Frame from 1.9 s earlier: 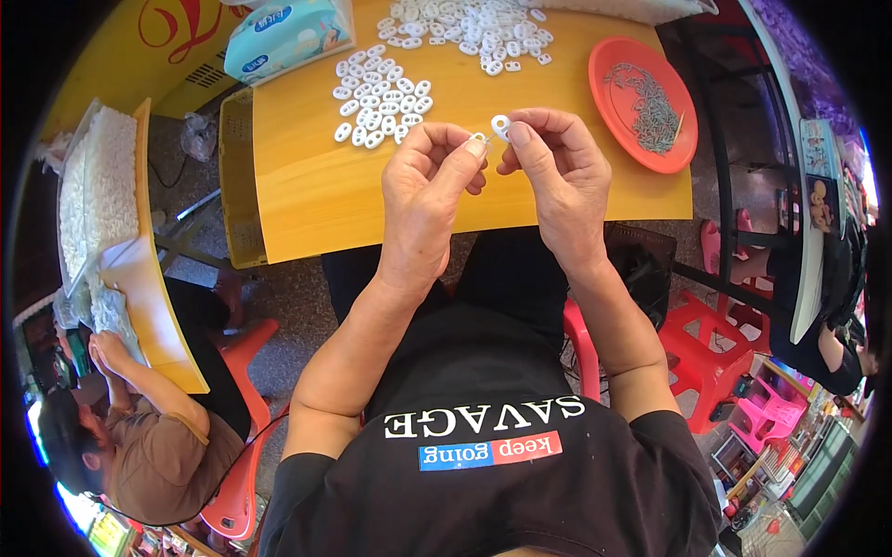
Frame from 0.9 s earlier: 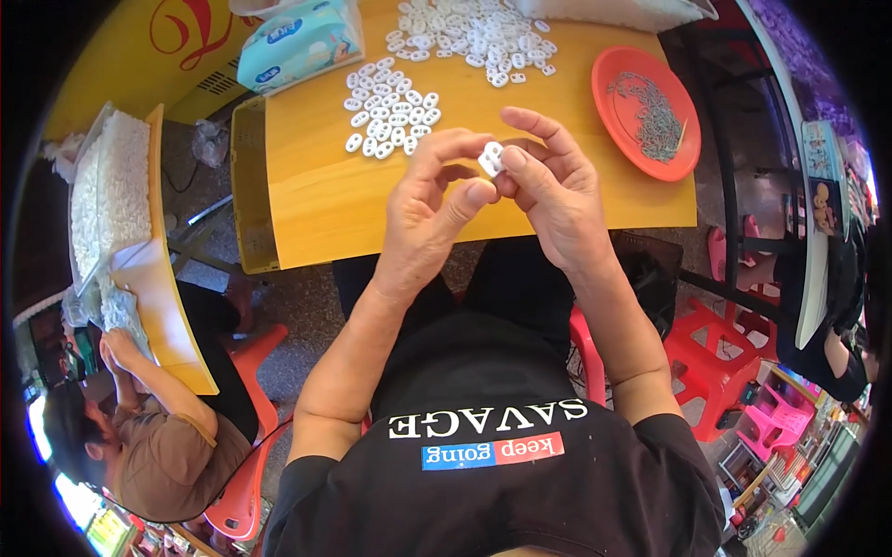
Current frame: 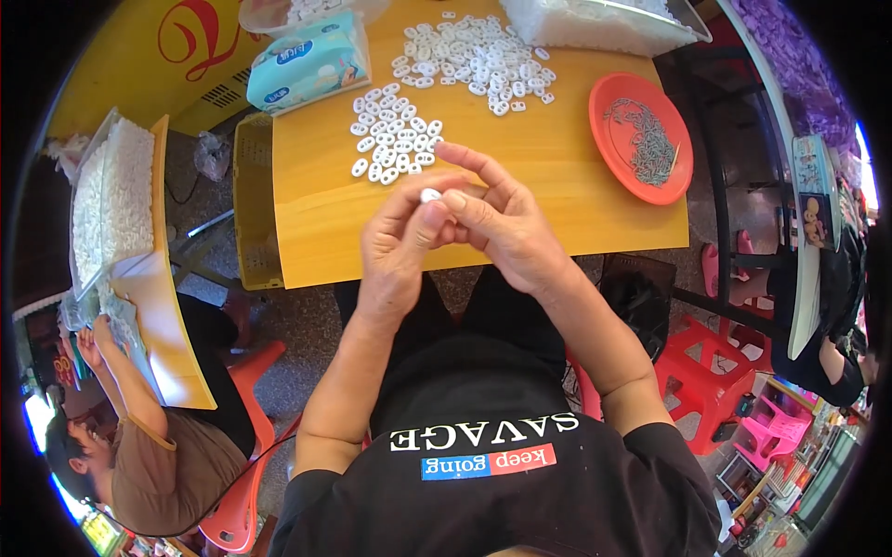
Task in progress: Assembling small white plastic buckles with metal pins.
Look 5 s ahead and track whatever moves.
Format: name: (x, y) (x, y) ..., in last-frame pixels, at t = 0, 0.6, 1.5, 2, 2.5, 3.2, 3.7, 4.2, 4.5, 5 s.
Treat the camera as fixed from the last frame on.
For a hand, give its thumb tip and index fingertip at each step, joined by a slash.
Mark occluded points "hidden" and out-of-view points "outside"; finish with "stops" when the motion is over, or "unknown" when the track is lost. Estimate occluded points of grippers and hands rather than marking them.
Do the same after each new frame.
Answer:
white plastic buckle base: hidden hidden hidden (488, 148) (503, 185) (506, 189) (513, 197) (506, 175) (501, 176) (508, 186)
white oval buckle cover: (500, 107) (497, 108) (504, 144) stops
small metal spring pin: hidden hidden hidden hidden hidden hidden hidden (625, 116) (544, 151) (514, 181)
left hand: (431, 201)/(445, 179) (242, 186)/(218, 180) (499, 207)/(506, 196) (484, 180)/(481, 160) (494, 189)/(492, 184) (500, 193)/(503, 184) (504, 199)/(505, 191) (501, 177)/(502, 173) (496, 179)/(497, 173) (500, 189)/(501, 184)
right hand: (460, 189)/(448, 147) (500, 119)/(510, 106) (498, 116)/(499, 107) (500, 143)/(490, 141) (515, 191)/(506, 189) (637, 141)/(637, 131) (635, 144)/(637, 139) (634, 120)/(633, 117) (561, 152)/(546, 139) (531, 172)/(518, 175)

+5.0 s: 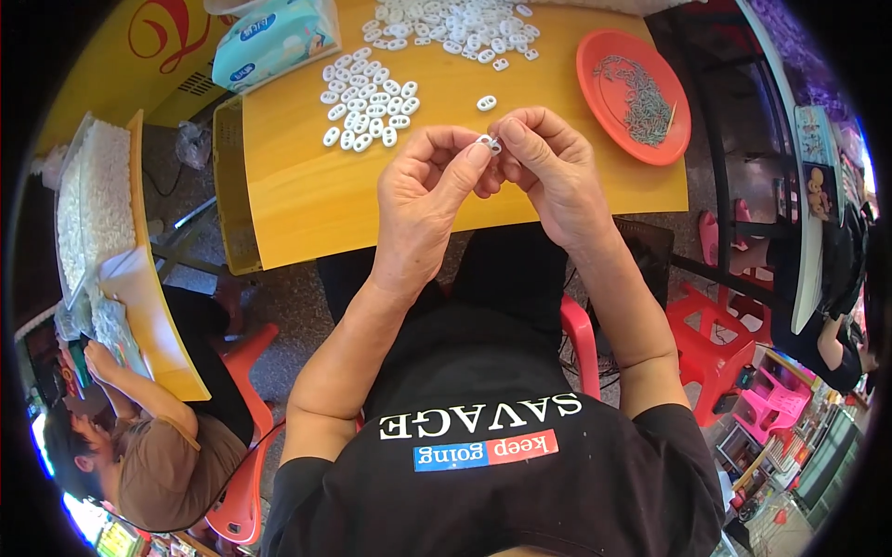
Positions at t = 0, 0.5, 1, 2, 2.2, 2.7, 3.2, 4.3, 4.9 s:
white plastic buckle base: (489, 143) (487, 145) (487, 145) (473, 136) (477, 139) (474, 146) (476, 155) (450, 139) (466, 135)
white oval buckle cover: (486, 103) (486, 103) (486, 103) (486, 103) (486, 103) (486, 103) (486, 103) (475, 117) (487, 125)
small metal spring pin: (496, 138) (494, 139) (494, 141) (483, 135) (484, 137) hidden hidden (457, 135) (473, 134)
left hand: (480, 147)/(482, 142) (478, 147)/(480, 144) (479, 149)/(482, 146) (470, 138)/(471, 137) (473, 142)/(475, 141) (472, 151)/(470, 149) (476, 159)/(474, 159) (444, 142)/(446, 140) (460, 137)/(460, 135)
right hand: (514, 126)/(500, 132) (514, 128)/(500, 134) (511, 129)/(499, 135) (502, 123)/(491, 123) (496, 136)/(498, 127) (485, 152)/(492, 154) (488, 154)/(492, 157) (482, 118)/(478, 105) (505, 118)/(485, 111)

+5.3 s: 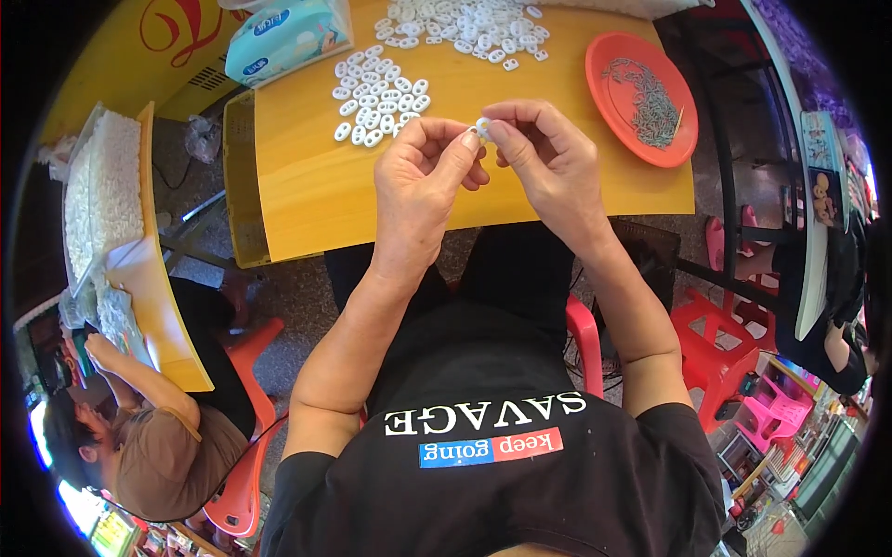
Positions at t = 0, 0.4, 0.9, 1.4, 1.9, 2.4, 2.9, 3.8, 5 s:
white plastic buckle base: (474, 134) (475, 131) (453, 164) (359, 153) hidden hidden hidden hidden hidden
white oval buckle cover: (485, 128) (480, 126) (457, 158) (358, 145) hidden hidden hidden hidden hidden
white plastic buckle base: (510, 64) (510, 64) (510, 64) (510, 64) (511, 65) (499, 98) (505, 139) (527, 145) (525, 143)
left hand: (472, 134)/(473, 135) (471, 137)/(473, 132) (456, 169)/(483, 143) (367, 149)/(372, 127) (231, 160)/(209, 157) (462, 134)/(461, 124) (494, 143)/(496, 142) (515, 154)/(516, 150) (515, 149)/(514, 146)
right hand: (496, 127)/(492, 116) (495, 128)/(488, 118) (480, 155)/(465, 103) (461, 122)/(454, 93) (508, 70)/(521, 68) (518, 93)/(503, 107) (513, 140)/(509, 138) (606, 115)/(613, 111) (655, 77)/(656, 77)

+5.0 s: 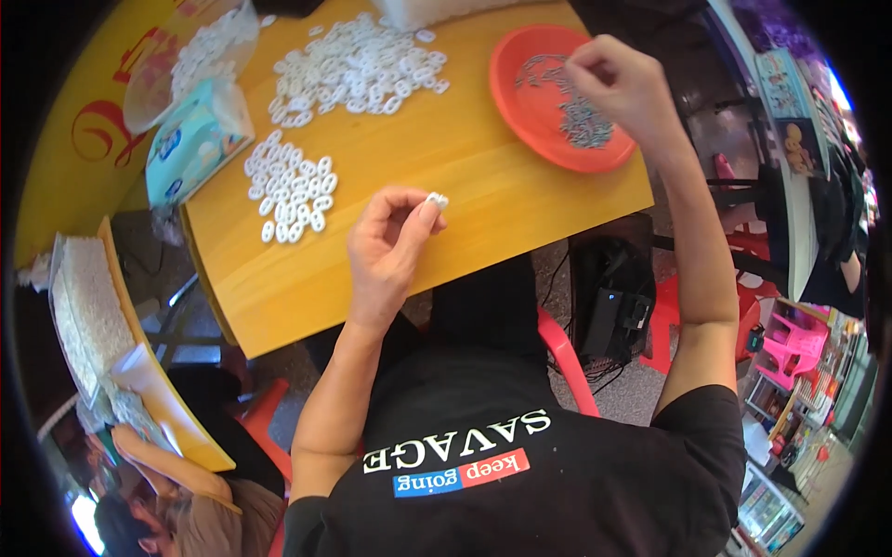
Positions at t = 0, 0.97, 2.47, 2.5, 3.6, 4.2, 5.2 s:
white plastic buckle base: (438, 201) (384, 253) (380, 237) (379, 238) (391, 233) (393, 232) (384, 216)
small metal spring pin: (564, 67) (405, 224) (399, 215) (398, 216) (408, 218) (407, 216) (399, 203)
left hand: (432, 206)/(432, 201) (387, 247)/(388, 234) (386, 228)/(390, 223) (386, 228)/(390, 223) (401, 227)/(400, 225) (397, 224)/(401, 223) (386, 213)/(387, 212)
right hand: (577, 69)/(579, 68) (416, 214)/(406, 211) (412, 211)/(411, 201) (411, 211)/(412, 202) (416, 213)/(408, 189) (418, 214)/(411, 195) (414, 113)/(404, 97)

